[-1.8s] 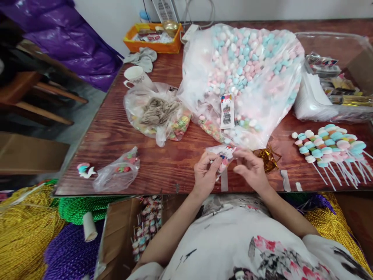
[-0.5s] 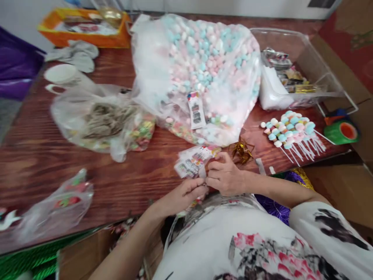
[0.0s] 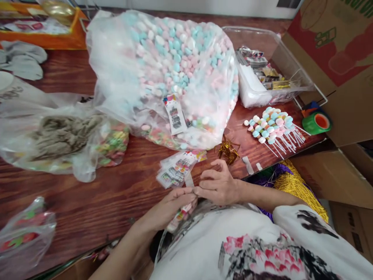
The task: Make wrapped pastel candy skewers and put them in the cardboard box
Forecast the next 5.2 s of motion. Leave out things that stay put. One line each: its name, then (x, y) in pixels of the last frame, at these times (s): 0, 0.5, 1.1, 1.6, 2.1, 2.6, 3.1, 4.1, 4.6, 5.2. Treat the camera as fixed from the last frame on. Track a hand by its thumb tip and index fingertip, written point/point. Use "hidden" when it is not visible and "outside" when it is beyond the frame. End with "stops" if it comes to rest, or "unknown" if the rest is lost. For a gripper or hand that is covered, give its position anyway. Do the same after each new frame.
wrapped pastel candy skewer: (183, 212) (188, 192) (184, 188) (195, 186) (186, 186) (180, 191) (185, 196) (180, 222) (149, 154) (175, 202)
gold twist tie: hidden hidden hidden (229, 134) (195, 177) (187, 180) (193, 184) (194, 219) (170, 180) (164, 184)
left hand: (195, 192)/(190, 206) (196, 191)/(200, 189) (192, 186)/(195, 183) (204, 180)/(208, 182) (198, 181)/(203, 185) (190, 183)/(193, 192) (197, 191)/(196, 203) (184, 226)/(186, 215) (178, 177)/(182, 179) (168, 194)/(177, 185)
right hand: (201, 194)/(196, 195) (218, 166)/(216, 168) (234, 137)/(235, 141) (226, 147)/(221, 143) (204, 181)/(193, 182) (202, 184)/(198, 174) (199, 194)/(204, 192) (201, 217)/(205, 216) (168, 183)/(174, 187) (166, 187)/(167, 188)

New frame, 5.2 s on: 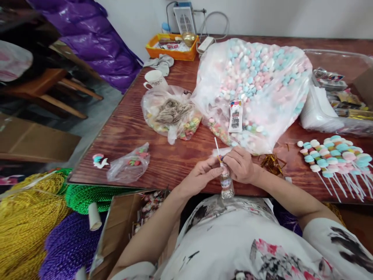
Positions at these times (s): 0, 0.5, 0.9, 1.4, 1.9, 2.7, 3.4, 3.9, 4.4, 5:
wrapped pastel candy skewer: (226, 181) (209, 182) (149, 221) hidden hidden hidden hidden hidden hidden hidden
pastel candy skewer: hidden hidden hidden (323, 159) (323, 159) (309, 162) (307, 167) (289, 162) (251, 158) (247, 159)
clear printed candy wrapper: hidden hidden (229, 158) (225, 152) (225, 148) (222, 149) stops
left hand: (225, 172)/(229, 169) (211, 183)/(217, 178) (157, 213)/(162, 212) (231, 158)/(231, 158) (227, 157)/(231, 155) (227, 157)/(227, 159) (226, 159)/(226, 160) (225, 158)/(224, 160) stops
right hand: (223, 166)/(222, 168) (215, 184)/(220, 182) (217, 182)/(218, 184) (335, 169)/(331, 165) (349, 169)/(341, 169) (330, 161)/(324, 163) (332, 165)/(327, 170) (327, 177)/(325, 178) (275, 165)/(272, 167) (278, 167)/(270, 167)

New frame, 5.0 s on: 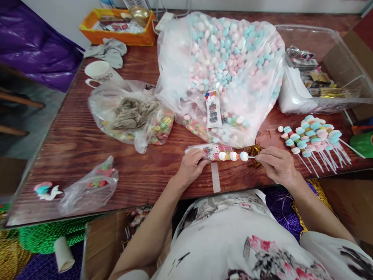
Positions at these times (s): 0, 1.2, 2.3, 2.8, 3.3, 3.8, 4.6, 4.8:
pastel candy skewer: (231, 156) (219, 159) (214, 165) (214, 166) (211, 163) (213, 167) (208, 168) (207, 169)
clear printed candy wrapper: (203, 152) (201, 157) (191, 165) (194, 168) (191, 168) (196, 172) (188, 177) (194, 170)
left hand: (208, 160)/(205, 163) (208, 162)/(208, 161) (207, 159)/(203, 163) (209, 168)/(208, 170) (212, 167)/(210, 167) (214, 177)/(211, 174) (215, 173)/(220, 170) (214, 175)/(218, 158)
right hand: (262, 160)/(255, 162) (246, 163)/(240, 164) (244, 173)/(240, 174) (245, 168)/(235, 167) (238, 158)/(238, 163) (240, 156)/(235, 158) (222, 170)/(219, 170) (221, 167)/(220, 169)

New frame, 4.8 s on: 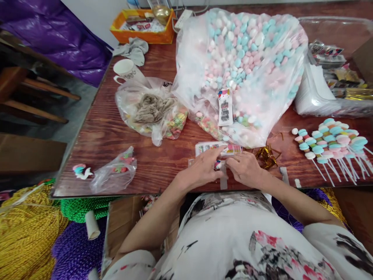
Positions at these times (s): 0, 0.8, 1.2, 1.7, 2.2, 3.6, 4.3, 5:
pastel candy skewer: (216, 165) (213, 174) (212, 173) (213, 177) (213, 173) (212, 179) (223, 179) (228, 204)
clear printed candy wrapper: (204, 165) (211, 175) (210, 173) (212, 177) (211, 174) (211, 181) (223, 179) (228, 204)
left hand: (222, 172)/(227, 156) (220, 182)/(217, 178) (215, 178)/(213, 177) (223, 183)/(217, 184) (221, 179)/(214, 178) (220, 182)/(224, 175) (234, 183)/(233, 169) (240, 224)/(239, 209)
right hand: (230, 165)/(229, 167) (238, 168)/(239, 173) (236, 176)/(236, 180) (232, 176)/(230, 179) (239, 166)/(236, 172) (233, 162)/(228, 167) (238, 181)/(234, 185) unknown

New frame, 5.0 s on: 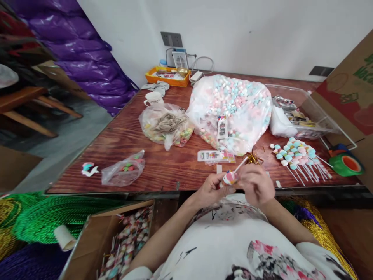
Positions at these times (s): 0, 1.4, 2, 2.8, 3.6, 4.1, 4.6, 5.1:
pastel candy skewer: (226, 180) (218, 176) (223, 170) (217, 187) (221, 192) (223, 195) (224, 184) (225, 175)
clear printed candy wrapper: (226, 180) (218, 176) (223, 170) (217, 187) (221, 192) (223, 195) (224, 184) (225, 175)
left hand: (235, 191)/(235, 187) (217, 164)/(218, 169) (224, 166)/(226, 171) (228, 171)/(226, 181) (229, 181)/(227, 184) (237, 185)/(231, 192) (237, 188)/(236, 192) (233, 167)/(232, 169)

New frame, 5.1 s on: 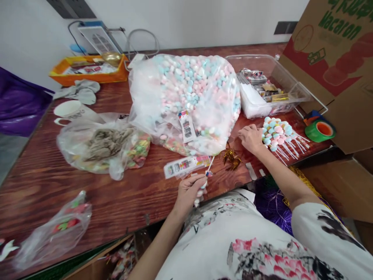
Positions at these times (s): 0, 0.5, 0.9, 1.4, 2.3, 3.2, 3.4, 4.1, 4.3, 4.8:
pastel candy skewer: (200, 191) (193, 191) (189, 195) (194, 198) (197, 192) (201, 190) (199, 188) (190, 217) (192, 211) (195, 181)
clear printed candy wrapper: (200, 191) (193, 191) (189, 195) (194, 198) (197, 192) (201, 190) (199, 188) (190, 217) (192, 211) (195, 181)
gold twist tie: hidden (245, 145) (198, 175) (201, 181) (198, 177) (201, 177) (202, 179) (197, 175) (195, 174) (192, 171)
left hand: (207, 178)/(208, 178) (199, 178)/(203, 179) (196, 181)/(199, 181) (198, 183)/(201, 184) (203, 180)/(205, 186) (205, 181)/(209, 189) (205, 183)/(208, 191) (208, 217)/(209, 216) (201, 214)/(203, 211) (207, 202)/(209, 208)
right hand: (242, 135)/(240, 137) (245, 141)/(240, 140) (200, 180)/(201, 183) (204, 187)/(208, 185) (207, 178)/(198, 172) (206, 184)/(211, 186) (208, 184)/(211, 186) (214, 215)/(215, 217) (208, 208)/(210, 210) (199, 173)/(202, 179)

